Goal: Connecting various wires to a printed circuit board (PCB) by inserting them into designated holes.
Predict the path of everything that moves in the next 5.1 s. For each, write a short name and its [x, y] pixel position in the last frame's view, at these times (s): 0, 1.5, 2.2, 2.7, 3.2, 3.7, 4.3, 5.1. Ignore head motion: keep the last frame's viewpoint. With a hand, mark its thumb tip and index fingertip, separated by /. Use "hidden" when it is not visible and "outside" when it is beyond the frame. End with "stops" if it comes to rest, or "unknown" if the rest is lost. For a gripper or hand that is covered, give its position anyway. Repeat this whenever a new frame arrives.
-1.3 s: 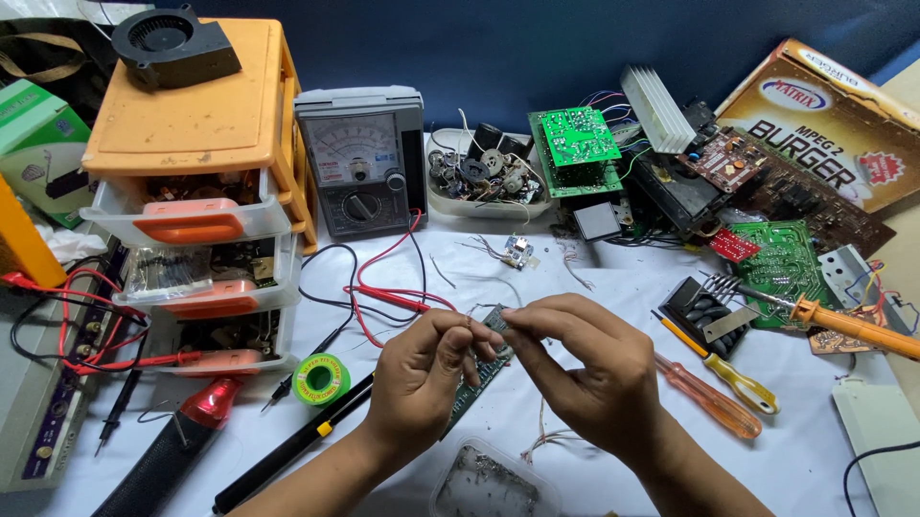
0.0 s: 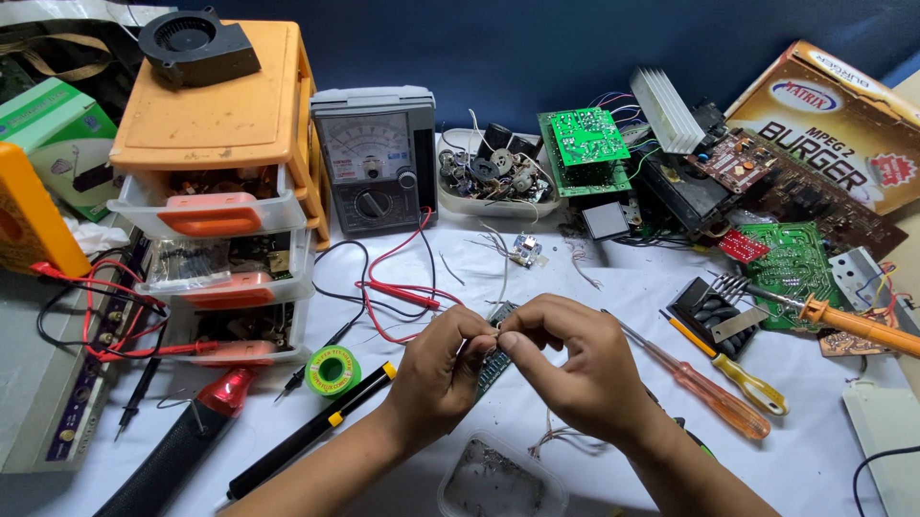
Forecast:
short grey wire: [505, 281] [500, 290] [501, 287] [496, 354] [511, 347] [524, 318] [477, 339] [489, 428]
green and black needle-nose pliers: [681, 427] [681, 427] [681, 427] [681, 427] [678, 430] [644, 332] [547, 322] [542, 334]
left hand: [485, 344]/[489, 347] [488, 340]/[491, 350] [481, 332]/[492, 331] [463, 327]/[468, 323] [469, 326]/[477, 318] [463, 320]/[469, 312] [465, 326]/[478, 328] [482, 344]/[486, 351]
right hand: [506, 335]/[503, 344] [503, 329]/[511, 329] [535, 311]/[538, 292] [682, 424]/[682, 394] [674, 454]/[685, 408] [637, 372]/[631, 325] [569, 343]/[563, 322] [567, 349]/[562, 332]

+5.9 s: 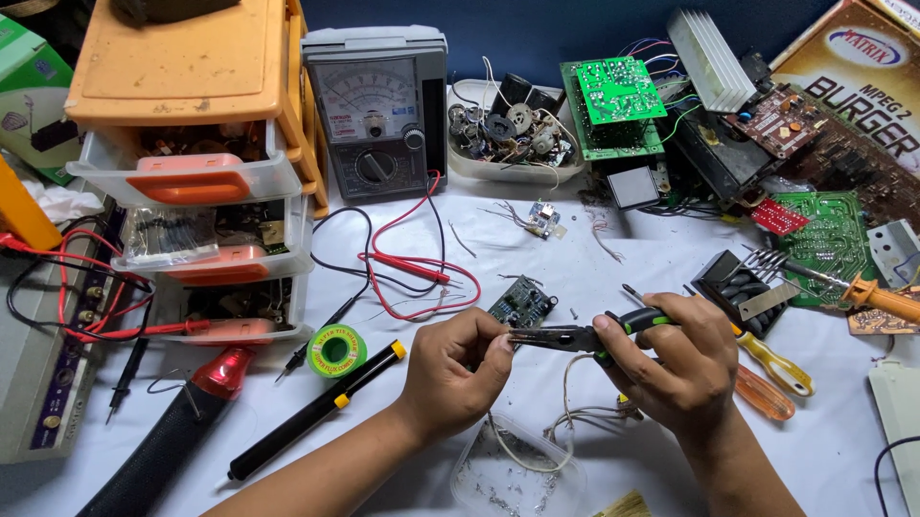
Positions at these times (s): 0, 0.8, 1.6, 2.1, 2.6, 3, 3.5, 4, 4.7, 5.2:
long narrow green circuit board: [517, 310] [517, 310] [517, 310] [517, 310] [517, 310] [531, 328] [525, 323] [537, 339] [514, 337] [523, 335]
short grey wire: [515, 455] [503, 433] [527, 274] [566, 284] [609, 315] [689, 319] [700, 307] [630, 306] [555, 294] [563, 294]
green and black needle-nose pliers: [586, 339] [595, 333] [710, 417] [722, 419] stops
left hand: [509, 343]/[504, 356] [502, 327]/[509, 334] [476, 303]/[483, 292] [536, 338]/[546, 321] [611, 331]/[616, 319] [532, 353]/[517, 285] [530, 335]/[521, 281] [550, 338]/[549, 282] [512, 312]/[550, 305] [516, 319]/[553, 306]
right hand: [602, 334]/[597, 325] [603, 336]/[603, 315] [710, 446]/[733, 405] [702, 396]/[705, 371] [603, 345]/[610, 336] [676, 324]/[686, 332] [703, 322]/[696, 318] [637, 311]/[629, 305] [559, 304]/[560, 298] [569, 302]/[566, 296]

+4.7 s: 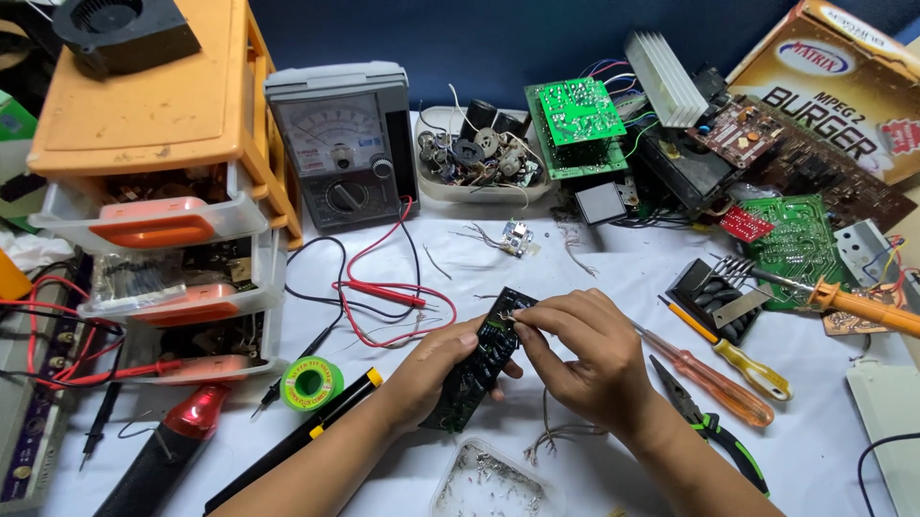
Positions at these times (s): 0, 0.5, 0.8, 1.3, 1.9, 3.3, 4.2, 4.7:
long narrow green circuit board: [480, 359] [488, 358] [490, 357] [486, 359] [489, 361] [469, 344] [468, 346] [460, 340]
short grey wire: [515, 316] [524, 314] [558, 291] [570, 259] [540, 279] [504, 321] stops
left hand: [478, 334]/[519, 324] [481, 341]/[521, 325] [481, 343]/[515, 321] [484, 343]/[512, 312] [483, 347]/[505, 306] [462, 340]/[479, 283] [463, 345]/[479, 280] [453, 334]/[470, 275]
right hand: [519, 325]/[520, 319] [530, 323]/[527, 317] [530, 323]/[528, 321] [527, 321]/[529, 325] [533, 315]/[530, 309] [523, 305]/[518, 307] [518, 307]/[510, 304] [516, 314]/[509, 312]

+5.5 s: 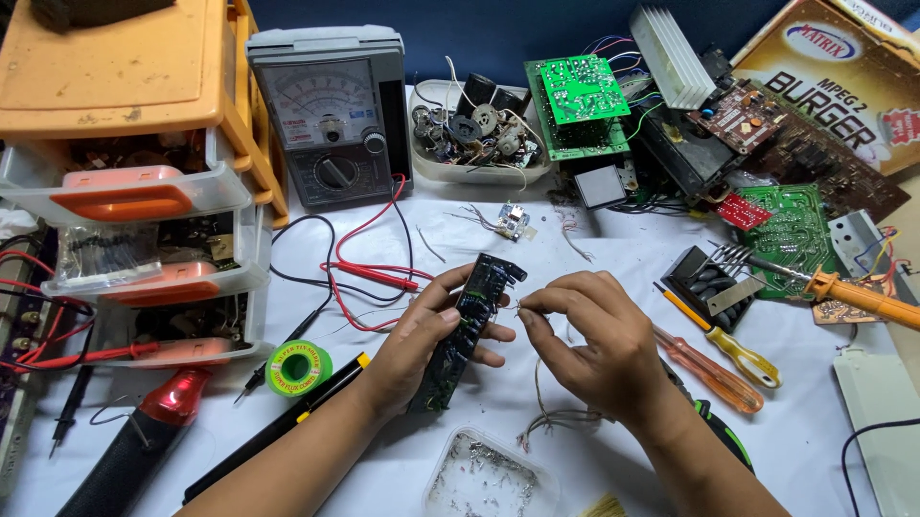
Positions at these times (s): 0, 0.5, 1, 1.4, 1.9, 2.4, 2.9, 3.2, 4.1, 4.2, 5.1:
long narrow green circuit board: [466, 333] [484, 342] [483, 348] stops
short grey wire: [517, 307] [519, 301] [518, 301] [516, 297] [513, 301] [511, 302] [506, 300] [504, 299] [505, 302] [539, 319] [509, 306]
left hand: [454, 313]/[486, 266] [475, 327]/[498, 284] [481, 331]/[505, 289] [484, 336]/[508, 292] [485, 339]/[507, 298] [485, 342]/[505, 295] [481, 339]/[499, 291] [481, 339]/[499, 291] [482, 341]/[500, 291] stops
right hand: [528, 307]/[520, 305] [525, 301]/[517, 296] [528, 303]/[520, 295] [529, 299]/[515, 296] [520, 310]/[518, 297] [519, 310]/[512, 293] [514, 316]/[506, 294] [514, 315]/[505, 293] [509, 318]/[504, 300] [509, 319]/[516, 285] [513, 315]/[511, 301]

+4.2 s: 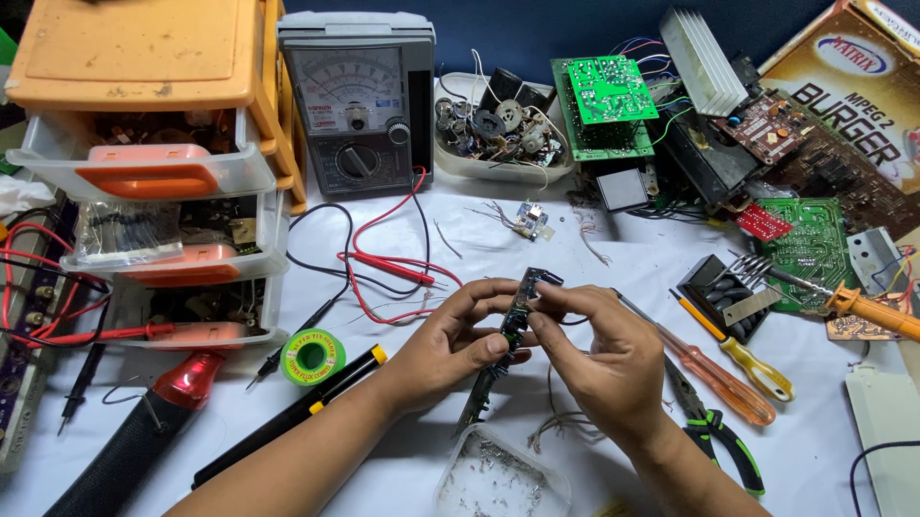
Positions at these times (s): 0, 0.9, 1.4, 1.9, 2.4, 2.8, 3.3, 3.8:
long narrow green circuit board: [505, 350] [503, 350] [503, 352] [506, 353] [506, 355] [508, 355] [506, 353] [516, 334]
short grey wire: [563, 322] [533, 308] [534, 309] [535, 312] [539, 310] [539, 310] [539, 308] [544, 304]
left hand: [504, 340]/[523, 291] [504, 344]/[526, 297] [505, 347]/[527, 300] [510, 351]/[530, 304] [514, 357]/[531, 305] [512, 356]/[530, 308] [511, 355]/[529, 304] [521, 358]/[532, 298]
right hand: [532, 320]/[542, 286] [536, 317]/[536, 302] [543, 313]/[538, 299] [543, 316]/[538, 307] [545, 313]/[541, 308] [543, 313]/[542, 311] [542, 309]/[541, 302] [551, 307]/[553, 298]

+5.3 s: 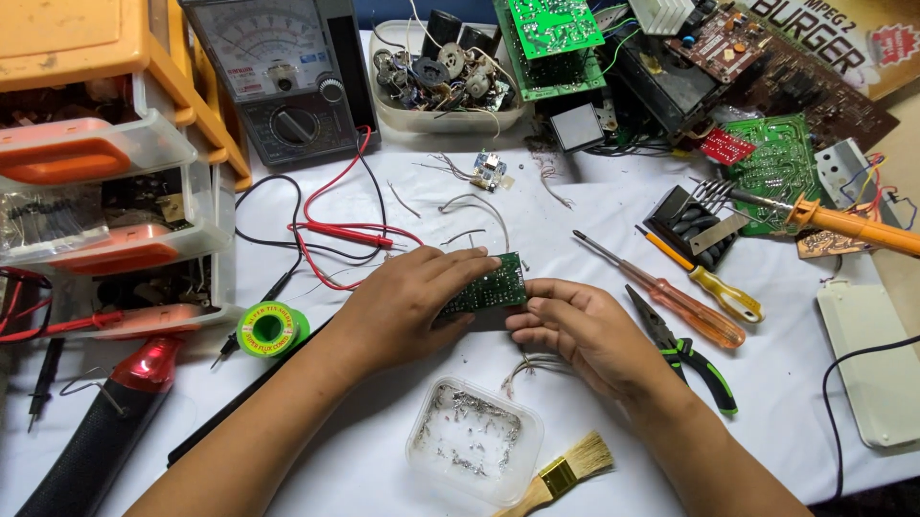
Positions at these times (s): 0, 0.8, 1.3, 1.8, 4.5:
long narrow green circuit board: [471, 287] [463, 284] [443, 297] stops
left hand: [468, 314]/[496, 260] [468, 310]/[484, 247] [310, 266]/[347, 220] [277, 451]/[288, 410] [307, 308]/[291, 321]
right hand: [535, 311]/[514, 299] [567, 295]/[562, 273] [569, 331]/[557, 295] [722, 342]/[718, 318] unknown

